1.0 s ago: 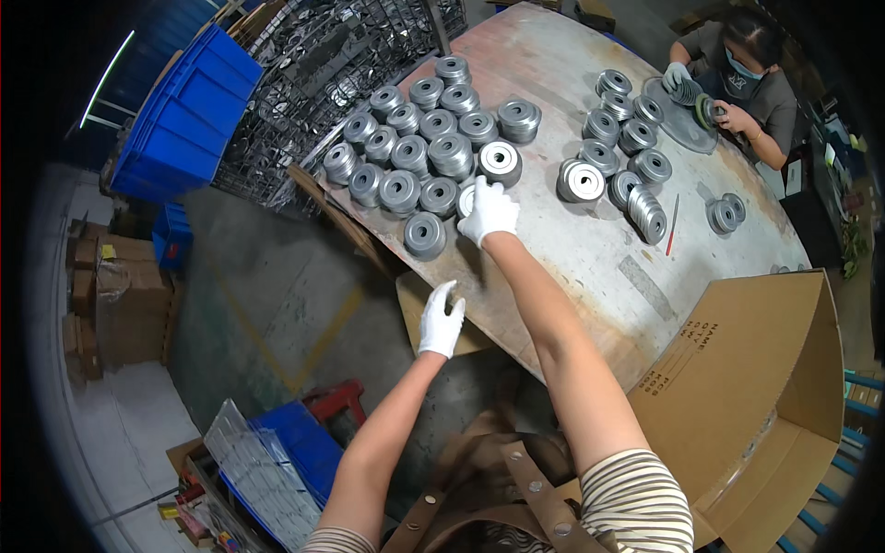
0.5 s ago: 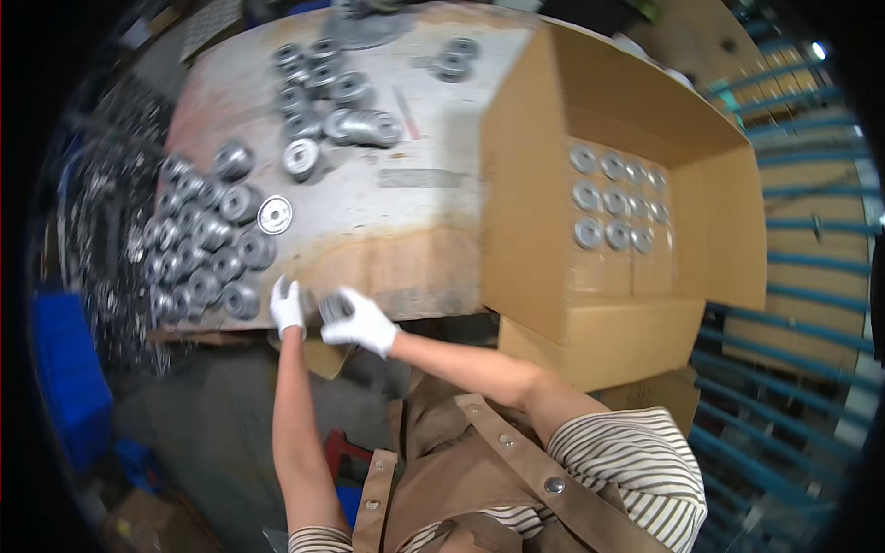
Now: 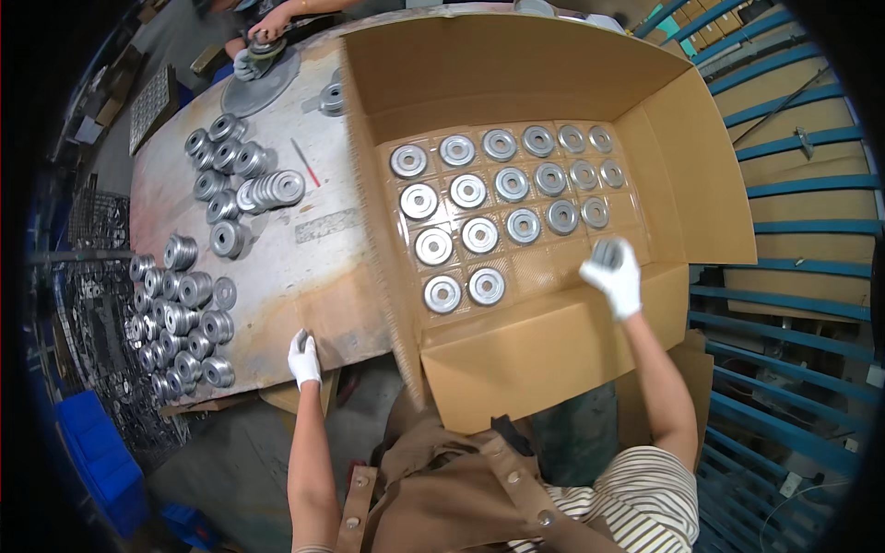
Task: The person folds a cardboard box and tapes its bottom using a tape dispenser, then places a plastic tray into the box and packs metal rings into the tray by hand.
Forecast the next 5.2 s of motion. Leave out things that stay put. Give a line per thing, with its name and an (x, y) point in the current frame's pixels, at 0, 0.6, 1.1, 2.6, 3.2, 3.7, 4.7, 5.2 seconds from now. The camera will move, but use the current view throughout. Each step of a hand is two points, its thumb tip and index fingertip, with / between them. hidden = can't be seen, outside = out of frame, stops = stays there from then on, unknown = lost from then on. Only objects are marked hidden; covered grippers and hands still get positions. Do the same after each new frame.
metal ring: (607, 256) (646, 224) (639, 240) stops
metal ring: (224, 293) (224, 293) (224, 293) (230, 285) (434, 417) (556, 272) stops
left hand: (310, 338)/(304, 329) (313, 349)/(306, 339) (306, 347)/(298, 338) (235, 292)/(230, 289) (432, 409)/(429, 395) (487, 367)/(517, 351) (476, 367)/(508, 352) (478, 372)/(501, 356)
right hand: (584, 270)/(606, 242) (632, 229)/(658, 217) (605, 256)/(632, 229) (591, 250)/(597, 245) (493, 378)/(495, 365) (552, 275)/(554, 265) (565, 259)/(561, 222) (552, 292)/(532, 259)

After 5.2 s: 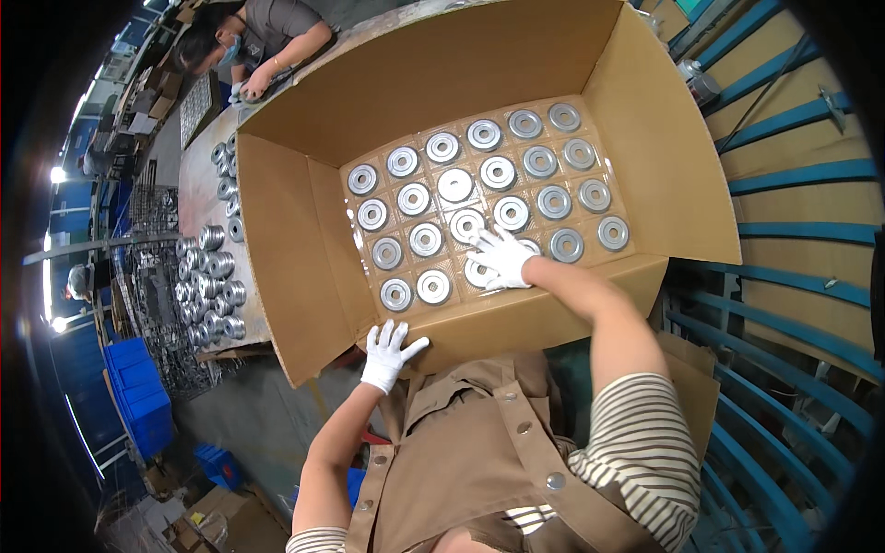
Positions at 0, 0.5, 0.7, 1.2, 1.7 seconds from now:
right hand: (490, 286)/(472, 251) (567, 220)/(602, 201) (564, 226)/(600, 207) (562, 235)/(598, 219) (523, 216)/(529, 181)

